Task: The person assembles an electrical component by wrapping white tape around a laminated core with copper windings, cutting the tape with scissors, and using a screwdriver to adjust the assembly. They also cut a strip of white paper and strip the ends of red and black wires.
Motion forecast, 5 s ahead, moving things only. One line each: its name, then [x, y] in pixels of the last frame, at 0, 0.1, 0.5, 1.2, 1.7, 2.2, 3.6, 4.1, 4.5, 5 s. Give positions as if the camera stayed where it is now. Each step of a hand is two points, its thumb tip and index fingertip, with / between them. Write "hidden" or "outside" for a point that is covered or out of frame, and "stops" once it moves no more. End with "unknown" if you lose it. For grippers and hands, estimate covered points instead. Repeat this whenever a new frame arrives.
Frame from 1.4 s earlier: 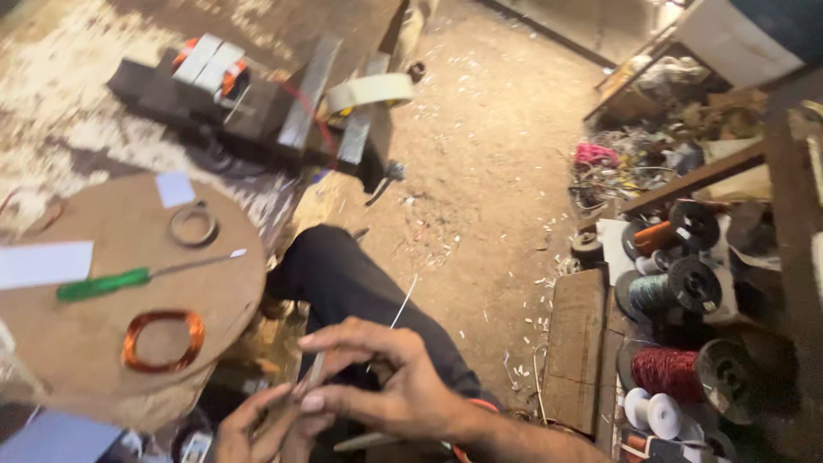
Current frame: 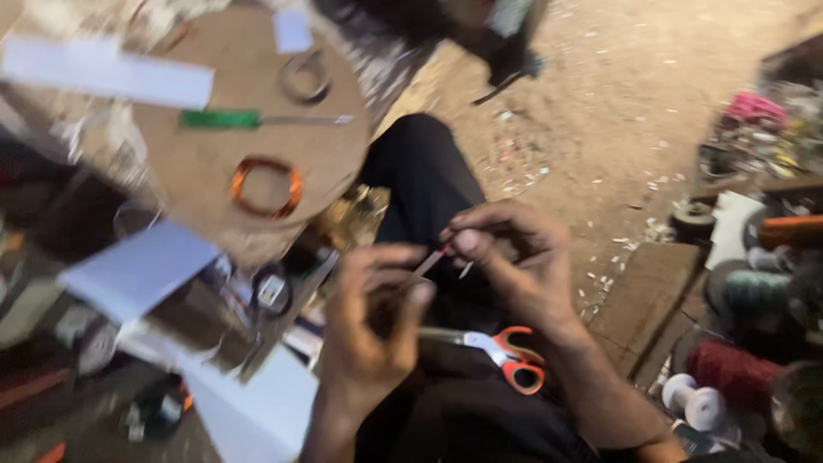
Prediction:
orange-handled scissors: [495, 347] [495, 347] [495, 347] [522, 321] [478, 303] [505, 320] [500, 350] stops
short red wire: [436, 255] [426, 254] [406, 249] [410, 251] [412, 253] [416, 250] [453, 268] [452, 264] [454, 272] [440, 278]
left hand: [425, 283]/[407, 255] [428, 273]/[411, 249] [396, 261]/[398, 250] [396, 262]/[398, 251] [404, 266]/[403, 256] [399, 264]/[405, 256] [437, 279]/[437, 271] [437, 276]/[435, 268] [439, 276]/[440, 273] [427, 281]/[418, 275]
right hand: [466, 235]/[460, 222] [453, 244]/[447, 233] [465, 259]/[457, 247] [501, 369]/[519, 339] [460, 339]/[485, 322] [474, 343]/[486, 300] [472, 257]/[469, 248] [498, 240]/[501, 262] [470, 285]/[462, 247] [476, 275]/[449, 259]

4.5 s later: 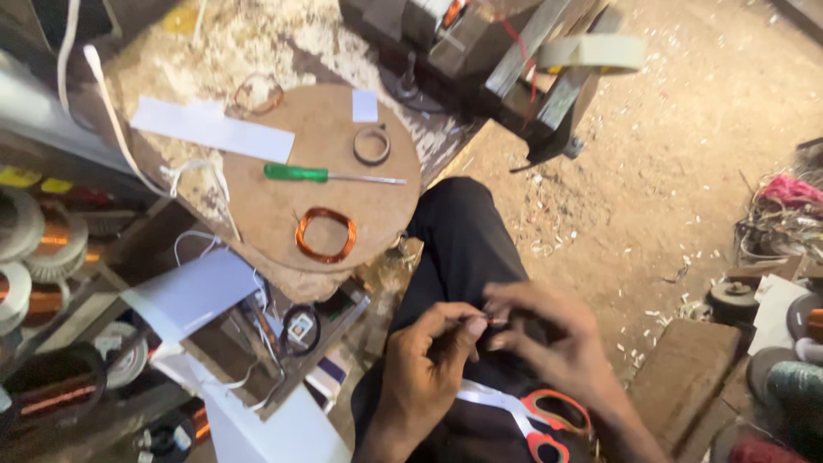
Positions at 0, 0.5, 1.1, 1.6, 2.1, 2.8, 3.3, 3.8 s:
short red wire: [489, 320] [476, 325] [490, 328] [503, 326] [478, 315] [433, 305] [348, 303] [275, 301]
left hand: [476, 322]/[476, 320] [464, 326]/[454, 320] [483, 332]/[475, 325] [488, 337]/[494, 338] [476, 338]/[480, 326] [434, 323]/[447, 313] [324, 311]/[318, 308] [357, 253]/[359, 237]
right hand: [502, 335]/[497, 298] [510, 326]/[487, 307] [507, 343]/[499, 326] [518, 313]/[529, 325] [513, 329]/[494, 320] [506, 314]/[515, 323] [588, 173]/[575, 189] [356, 153]/[356, 155]

